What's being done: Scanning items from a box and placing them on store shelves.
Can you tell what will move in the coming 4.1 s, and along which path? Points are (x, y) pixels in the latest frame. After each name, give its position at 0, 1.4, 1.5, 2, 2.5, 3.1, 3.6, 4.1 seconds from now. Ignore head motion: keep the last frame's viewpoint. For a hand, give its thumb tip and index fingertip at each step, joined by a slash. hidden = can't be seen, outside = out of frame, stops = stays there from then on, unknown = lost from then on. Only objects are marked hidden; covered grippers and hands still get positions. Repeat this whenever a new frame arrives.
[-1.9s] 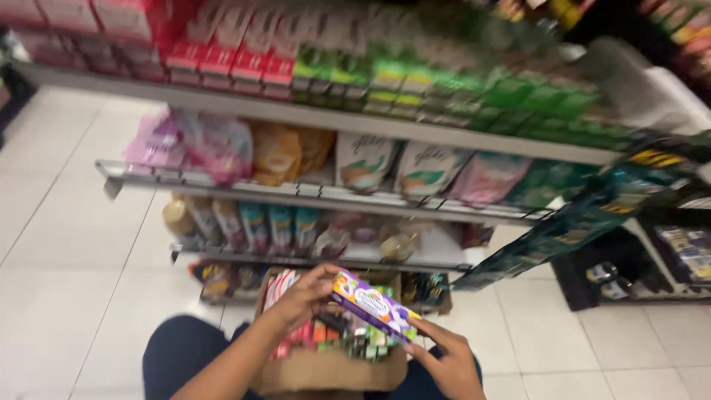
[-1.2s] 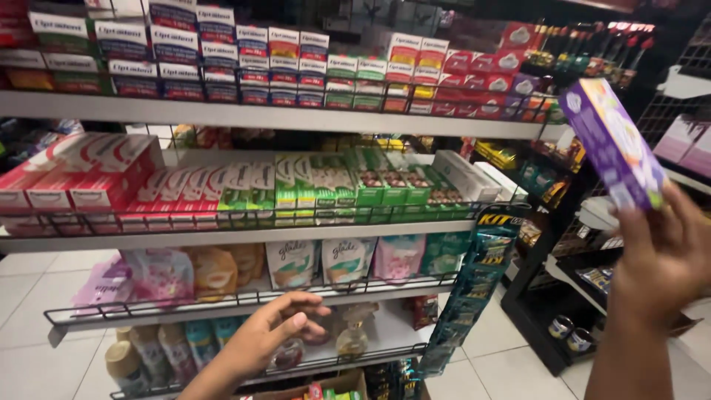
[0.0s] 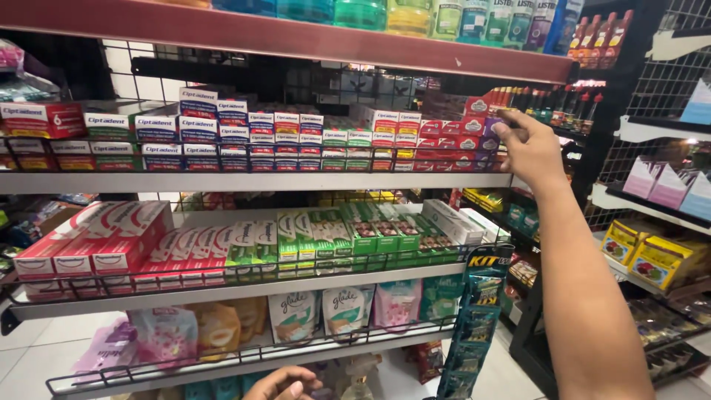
purple toothpaste box: (497, 126) (528, 122) (539, 124) (545, 232) (387, 348) (401, 350) (546, 147) (485, 125)
left hand: (299, 385)/(310, 377) (300, 398)/(312, 390) (301, 399)/(314, 391) (313, 399)/(328, 388) (352, 385)/(358, 364) (334, 363)/(353, 359) (320, 364)/(335, 363) (310, 372)/(322, 375)
right hand: (497, 126)/(500, 112) (548, 140)/(558, 129) (564, 150)/(573, 140) (621, 258)/(593, 255) (443, 315)/(430, 310) (452, 371)/(442, 337) (577, 182)/(596, 168) (489, 121)/(496, 110)

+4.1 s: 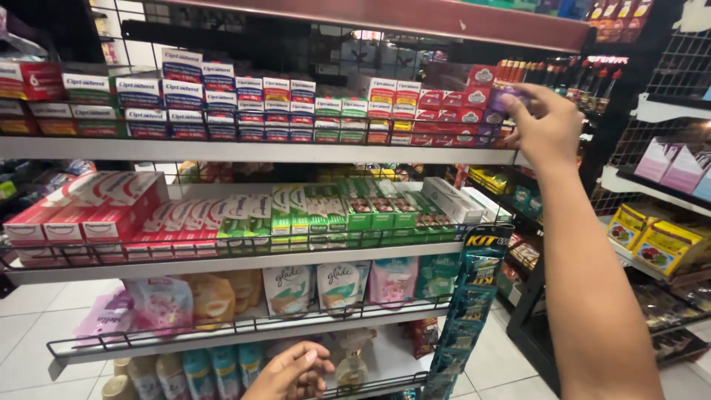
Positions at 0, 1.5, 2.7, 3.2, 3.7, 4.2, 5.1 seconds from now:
left hand: (311, 355)/(324, 357) outside outside outside outside outside outside
right hand: (510, 95)/(518, 83) outside outside outside outside outside outside

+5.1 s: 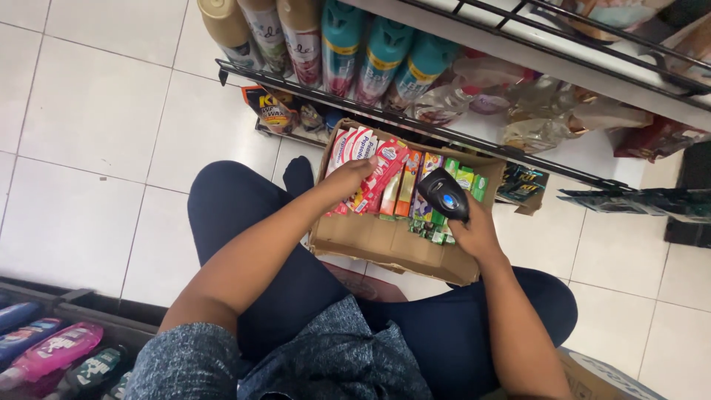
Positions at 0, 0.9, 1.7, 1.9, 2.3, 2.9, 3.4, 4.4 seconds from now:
red and pink toothpaste box: (378, 176) (376, 170) (374, 166) (375, 166) (372, 168) (395, 182) (408, 198) (526, 241)
black handheld barcode scanner: (446, 198) (432, 216) (432, 216) (432, 216) (428, 193) (407, 186) (394, 171) hidden
left hand: (376, 158)/(381, 173) (373, 161)/(380, 161) (370, 157)/(377, 154) (370, 157)/(378, 154) (374, 162)/(380, 157) (397, 169)/(400, 186) (408, 182)/(401, 163) (491, 195)/(503, 189)
right hand: (451, 218)/(451, 192) (442, 236)/(432, 213) (441, 235)/(430, 213) (442, 235)/(431, 212) (438, 224)/(437, 190) (418, 204)/(420, 179) (406, 244)/(408, 209) (560, 291)/(572, 262)

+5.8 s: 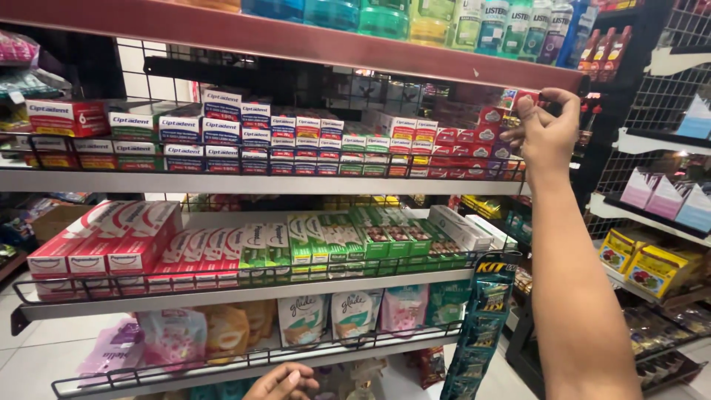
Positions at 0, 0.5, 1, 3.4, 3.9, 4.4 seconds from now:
red and pink toothpaste box: (520, 103) (515, 101) (506, 100) (499, 100) (502, 103) hidden
right hand: (524, 97)/(542, 95) (515, 95)/(531, 102) (504, 95)/(526, 98) (496, 98)/(518, 102) (523, 100)/(534, 113) outside

